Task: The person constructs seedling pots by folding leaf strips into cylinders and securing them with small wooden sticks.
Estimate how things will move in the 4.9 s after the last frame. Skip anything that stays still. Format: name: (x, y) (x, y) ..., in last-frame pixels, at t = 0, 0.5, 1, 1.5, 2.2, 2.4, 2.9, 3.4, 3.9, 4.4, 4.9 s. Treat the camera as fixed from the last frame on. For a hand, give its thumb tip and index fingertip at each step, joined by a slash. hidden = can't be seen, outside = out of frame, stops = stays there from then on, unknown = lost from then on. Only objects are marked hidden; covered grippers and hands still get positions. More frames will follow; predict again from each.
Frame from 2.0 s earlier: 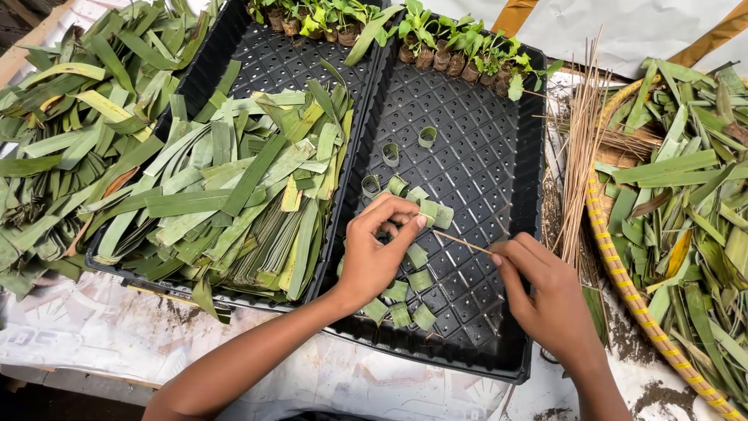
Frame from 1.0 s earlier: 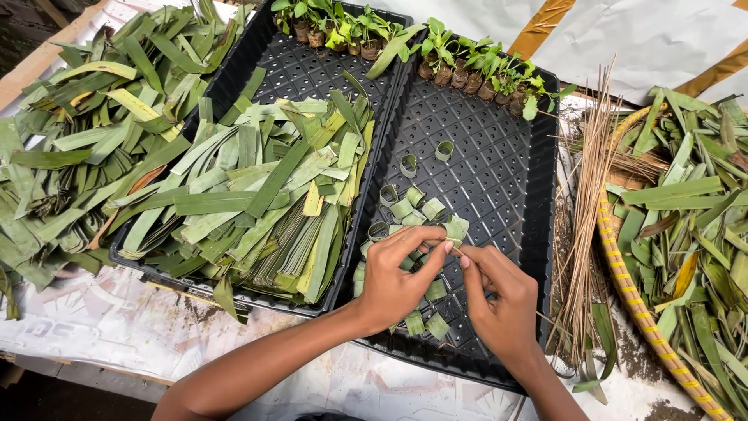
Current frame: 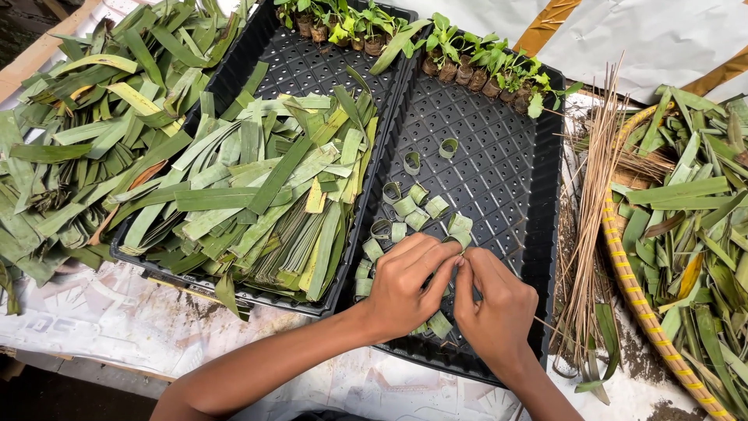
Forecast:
rolled green leaf ring: (452, 244) (459, 234) (454, 245) (450, 248) (457, 238) (457, 237) (452, 242) (457, 224) (460, 247) (456, 226) (447, 231)
thin wooden stick: (503, 289) (503, 277) (492, 268) (488, 269) (485, 265) (485, 264) (486, 265) (476, 259) (478, 264) (473, 251) (473, 329)
left hand: (453, 256)/(459, 251) (447, 238)/(450, 235) (447, 239)/(452, 239) (444, 241)/(445, 245) (448, 244)/(452, 239) (449, 242)/(450, 240) (445, 245)/(449, 249) (440, 233)/(438, 237) (456, 257)/(455, 255) (445, 238)/(439, 246) (457, 259)/(448, 267)
right hand: (471, 258)/(465, 278) (466, 252)/(457, 254) (464, 255)/(458, 266) (457, 254)/(457, 271) (457, 249)/(456, 267) (454, 250)/(453, 267) (454, 260)/(455, 264) (461, 262)/(457, 252) (488, 265)/(482, 273) (473, 263)/(471, 267) (458, 263)/(451, 298)

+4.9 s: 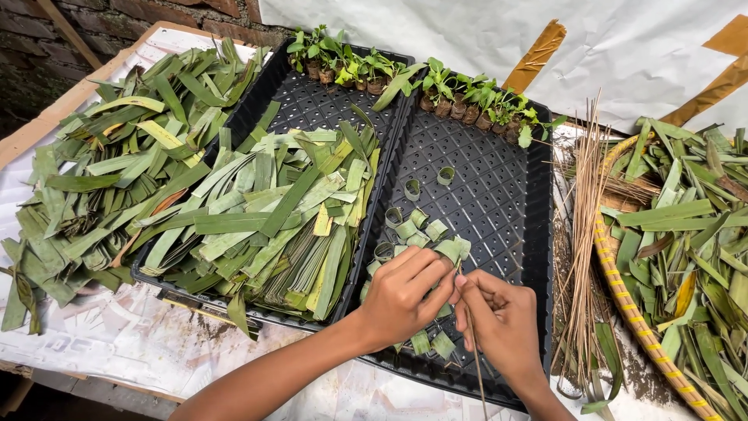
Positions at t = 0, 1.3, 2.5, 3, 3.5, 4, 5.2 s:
rolled green leaf ring: (448, 251) (439, 182) (439, 182) (407, 206) stops
thin wooden stick: (473, 339) (547, 237) (521, 191) (506, 238) (498, 257) (489, 276) (489, 276)
rolled green leaf ring: (445, 175) (445, 175) (458, 161) (422, 214) (420, 220) stops
left hand: (456, 272)/(448, 280) (445, 253)/(445, 263) (327, 304)/(353, 273) (306, 311)/(332, 301) (287, 288)/(294, 268) (289, 276)/(278, 274) (317, 276)/(318, 275)
right hand: (457, 277)/(452, 311) (592, 229)/(574, 225) (441, 163)/(460, 150) (416, 222)/(417, 207) (418, 246)/(415, 233) (335, 255)/(329, 246) (408, 248)/(405, 224)

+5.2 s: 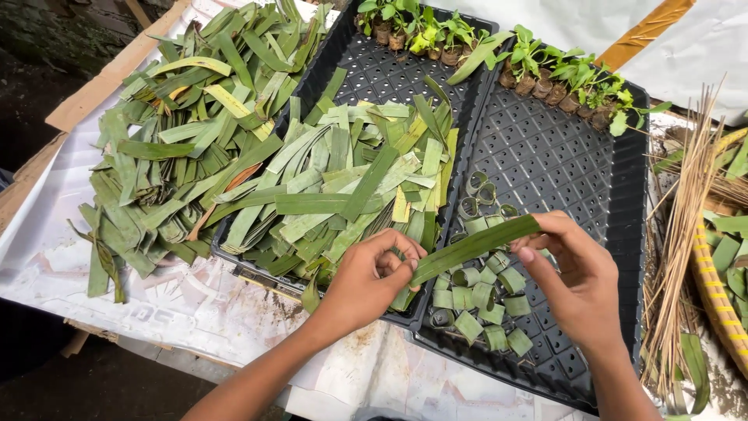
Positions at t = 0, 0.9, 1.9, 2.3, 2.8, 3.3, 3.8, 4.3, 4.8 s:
green leaf strip for a pot: (473, 247) (591, 236) (580, 230) (581, 217) (587, 237) (583, 237) (584, 229) (642, 231) (650, 233)
left hand: (408, 270)/(413, 270) (582, 239)/(590, 248) (568, 226)/(594, 217) (576, 210)/(594, 199) (575, 232)/(611, 219) (577, 231)/(598, 219) (568, 226)/(602, 213) (631, 212)/(660, 176) outside
right hand: (520, 252)/(517, 225) (629, 249)/(606, 233) (598, 250)/(603, 234) (581, 409)/(538, 406) (538, 395)/(525, 389) (567, 275)/(602, 260) (577, 250)/(595, 242) (638, 248)/(649, 250) (649, 250)/(660, 248)

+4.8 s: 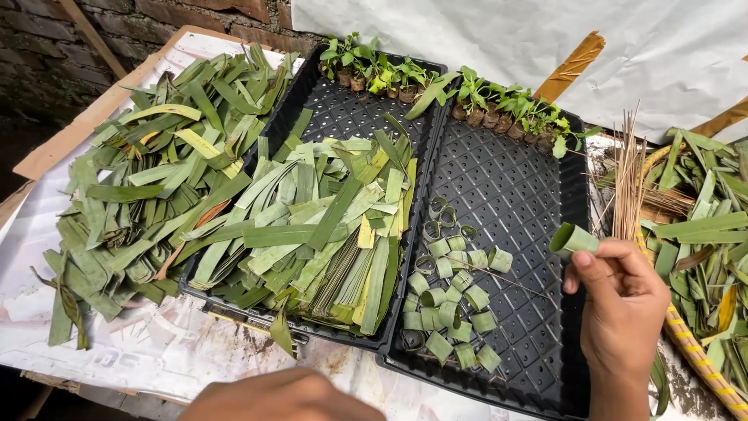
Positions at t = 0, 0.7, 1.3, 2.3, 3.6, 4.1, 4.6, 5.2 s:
thin wooden stick: (521, 285) (521, 285) (521, 285) (505, 234) (516, 254) (508, 254) (510, 253) (524, 253)
green leaf strip for a pot: (574, 240) (542, 242) (504, 216) (497, 217) (506, 239) (499, 241) (505, 236) (485, 211)
left hand: outside (527, 261)/(536, 247) (495, 221)/(498, 222) (489, 224)/(491, 220) (501, 231)/(507, 239) (496, 231)/(505, 241) (502, 236)/(505, 242) (480, 225)/(483, 232)
right hand: (575, 255)/(584, 253) (540, 258)/(545, 259) (518, 243)/(518, 247) (508, 245)/(497, 240) (524, 258)/(518, 255) (514, 252)/(509, 263) (515, 254)/(504, 260) (523, 270)/(520, 259)

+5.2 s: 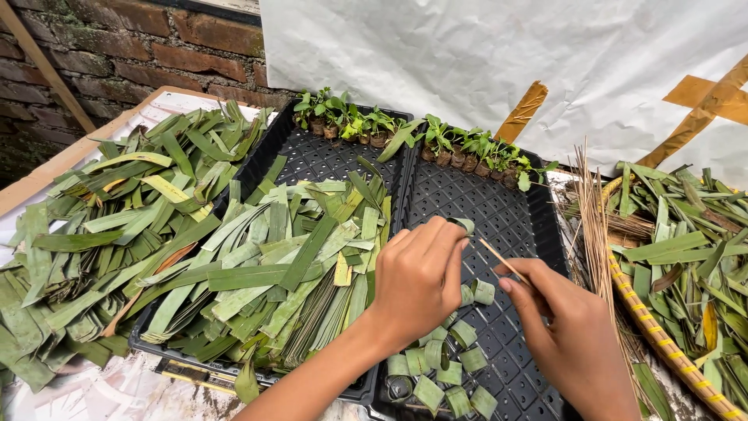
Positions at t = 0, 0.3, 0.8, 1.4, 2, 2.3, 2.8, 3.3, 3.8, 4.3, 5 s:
thin wooden stick: (506, 263) (522, 268) (504, 304) (469, 329) (485, 342) (495, 349) (512, 364) stops
green leaf strip for a pot: (462, 227) (471, 278) (460, 297) (460, 297) (460, 297) (460, 297) (460, 297) (460, 297) (460, 297) hidden hidden
green leaf strip for a pot: hidden hidden hidden hidden hidden hidden hidden hidden hidden (424, 276) (489, 343)
left hand: (459, 239)/(462, 247) (476, 278)/(470, 267) (426, 294)/(443, 285) (419, 306)/(438, 289) (307, 331)/(308, 319) (298, 339)/(307, 322) (293, 331)/(309, 319) (302, 328)/(308, 316) (314, 329)/(311, 315) (385, 266)/(371, 288) (458, 288)/(436, 303)
right hand: (507, 286)/(503, 276) (523, 287)/(522, 290) (510, 308)/(515, 322) (473, 319)/(475, 306) (349, 316)/(343, 310) (336, 307)/(336, 309) (349, 309)/(341, 307) (365, 317)/(360, 319) (383, 332)/(375, 333) (446, 293)/(458, 234) (488, 335)/(472, 325)

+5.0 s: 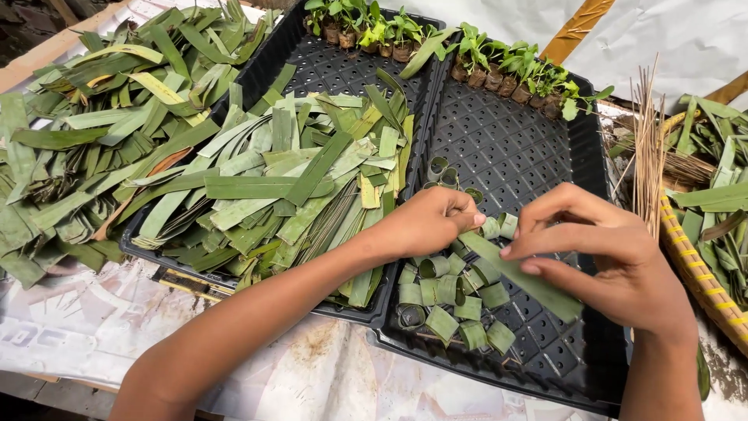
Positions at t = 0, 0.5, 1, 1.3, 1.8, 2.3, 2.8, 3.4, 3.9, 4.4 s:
green leaf strip for a pot: (520, 275) (508, 226) (497, 198) (496, 212) (487, 206) (478, 206) (480, 208) (483, 207) (471, 189) (508, 191)
left hand: (485, 217)/(459, 231) (463, 185)/(468, 200) (488, 212)/(497, 214) (495, 206)/(498, 208) (484, 203)/(485, 217) (466, 193)/(490, 189) (470, 196)/(492, 179) (473, 205)/(485, 196) (468, 194)/(477, 188) (489, 198)/(489, 191)
right hand: (524, 263)/(505, 251) (545, 224)/(516, 219) (541, 198)/(511, 160) (527, 229)/(494, 157) (510, 202)/(498, 164) (486, 216)/(476, 200) (486, 212)/(487, 189) (480, 217)/(486, 193) (486, 216)/(485, 195) (509, 211)/(513, 208)

